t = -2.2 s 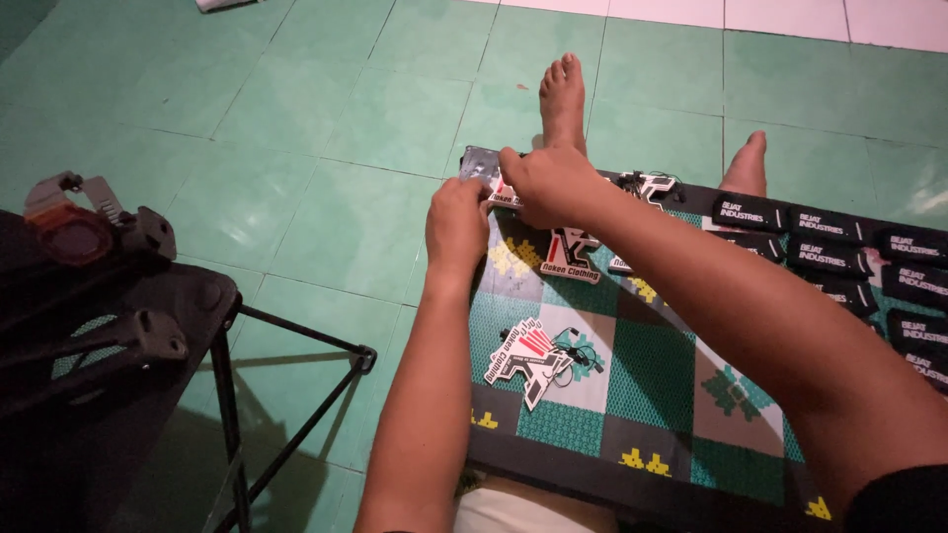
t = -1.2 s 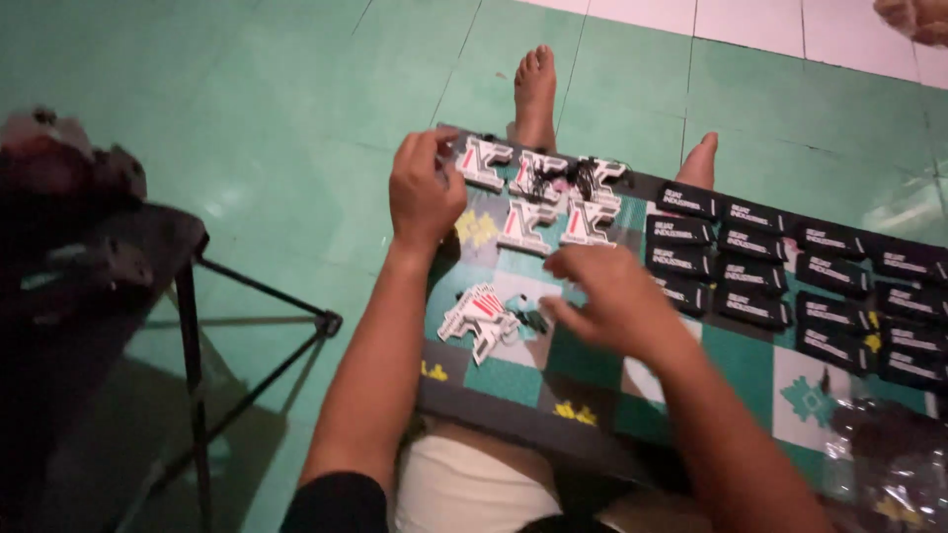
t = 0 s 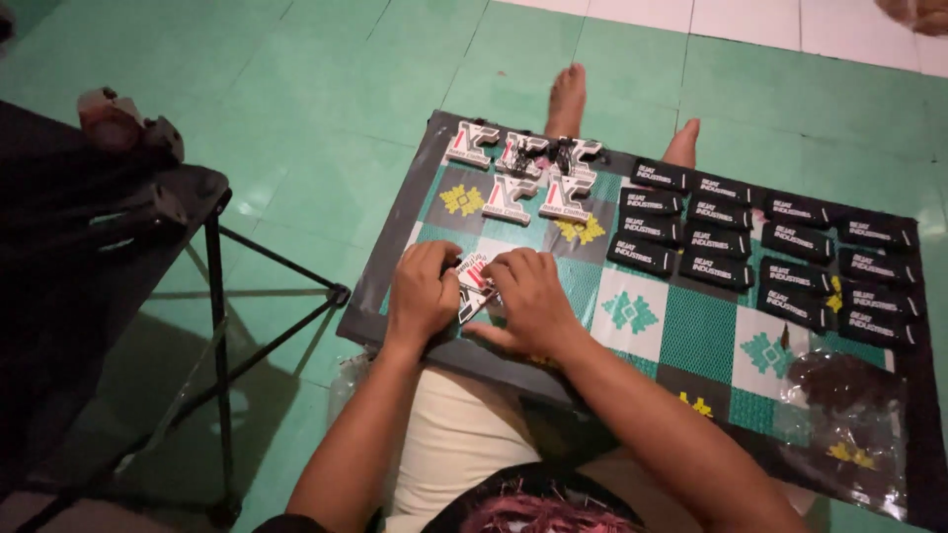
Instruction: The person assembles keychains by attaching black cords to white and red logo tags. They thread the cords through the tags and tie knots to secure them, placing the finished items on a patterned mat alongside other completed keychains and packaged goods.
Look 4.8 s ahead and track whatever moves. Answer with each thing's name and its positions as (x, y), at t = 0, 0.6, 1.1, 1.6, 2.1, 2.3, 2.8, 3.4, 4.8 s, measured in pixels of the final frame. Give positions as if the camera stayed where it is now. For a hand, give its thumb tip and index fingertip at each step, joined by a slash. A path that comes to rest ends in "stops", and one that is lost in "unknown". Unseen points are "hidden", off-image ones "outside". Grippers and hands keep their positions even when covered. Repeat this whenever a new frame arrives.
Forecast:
white and red logo tag with black cord: (472, 289) (476, 285) (477, 282) (535, 240) (639, 211) (626, 216) (589, 195) (587, 195) (585, 298)
left hand: (454, 268)/(459, 252) (470, 277)/(467, 254) (467, 270)/(461, 260) (534, 228)/(535, 217) (648, 188)/(657, 184) (635, 191)/(641, 186) (592, 167)/(598, 168) (585, 168)/(590, 170) (564, 274)/(566, 262)
right hand: (463, 321)/(487, 273) (476, 313)/(490, 279) (480, 305)/(492, 285) (533, 264)/(535, 260) (637, 230)/(631, 221) (629, 254)/(624, 253) (631, 256)/(624, 257) (656, 242)/(648, 237) (646, 276)/(645, 278)

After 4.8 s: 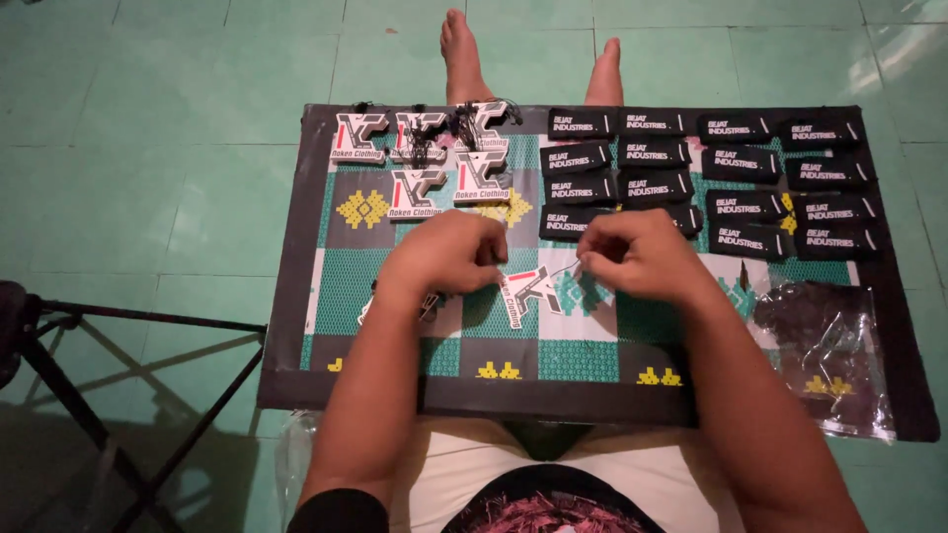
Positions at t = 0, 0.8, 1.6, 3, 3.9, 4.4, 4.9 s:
white and red logo tag with black cord: (527, 292) (528, 304) (546, 306) stops
left hand: (494, 277)/(494, 261) (511, 338)/(518, 304) (523, 328)/(531, 305) (528, 323)/(533, 304) (551, 380)/(553, 300) (559, 361)/(542, 281) (556, 355)/(550, 286)
right hand: (583, 260)/(584, 262) (592, 280)/(588, 276) (630, 301)/(623, 291) (565, 322)/(546, 285) (579, 340)/(578, 298) (581, 332)/(561, 307) (590, 341)/(562, 307)

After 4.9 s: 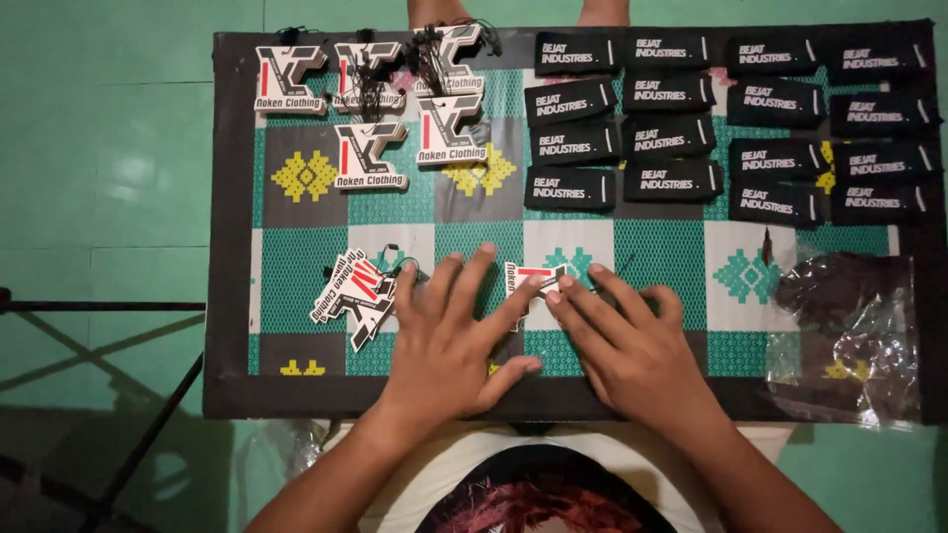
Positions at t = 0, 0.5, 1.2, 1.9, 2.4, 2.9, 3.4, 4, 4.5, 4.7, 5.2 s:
left hand: (544, 359)/(537, 277) (532, 344)/(499, 263) (539, 352)/(536, 318) (541, 353)/(537, 315) (540, 354)/(536, 316) (534, 356)/(532, 319) (519, 361)/(510, 310) (374, 326)/(327, 278) (373, 331)/(325, 291) (338, 342)/(336, 306) (380, 302)/(379, 295)
right hand: (584, 335)/(552, 298) (585, 335)/(554, 299) (636, 301)/(631, 297) (638, 307)/(634, 296) (637, 304)/(635, 298) (565, 326)/(557, 305) (560, 334)/(546, 303) (579, 332)/(569, 295) (580, 335)/(574, 295) (580, 340)/(575, 294) (567, 346)/(557, 305)

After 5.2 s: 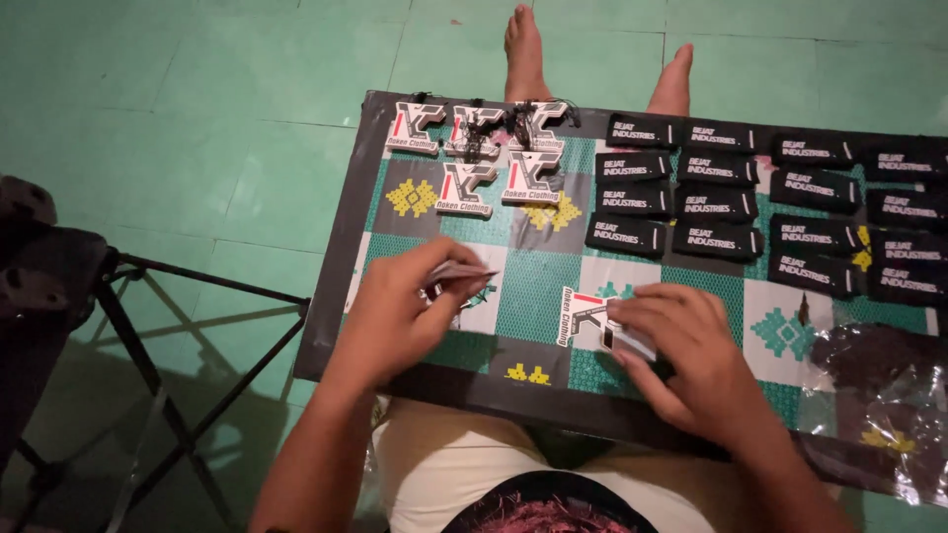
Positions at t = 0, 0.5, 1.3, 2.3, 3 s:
white and red logo tag with black cord: (456, 274) (550, 243) (550, 248) (565, 267) (571, 268)
left hand: (479, 281)/(478, 277) (576, 246)/(590, 232) (577, 243)/(591, 236) (590, 270)/(606, 263) (594, 271)/(614, 268)
right hand: (616, 352)/(611, 314) (580, 295)/(579, 250) (612, 275)/(611, 271) (601, 297)/(596, 292) (591, 299)/(588, 296)

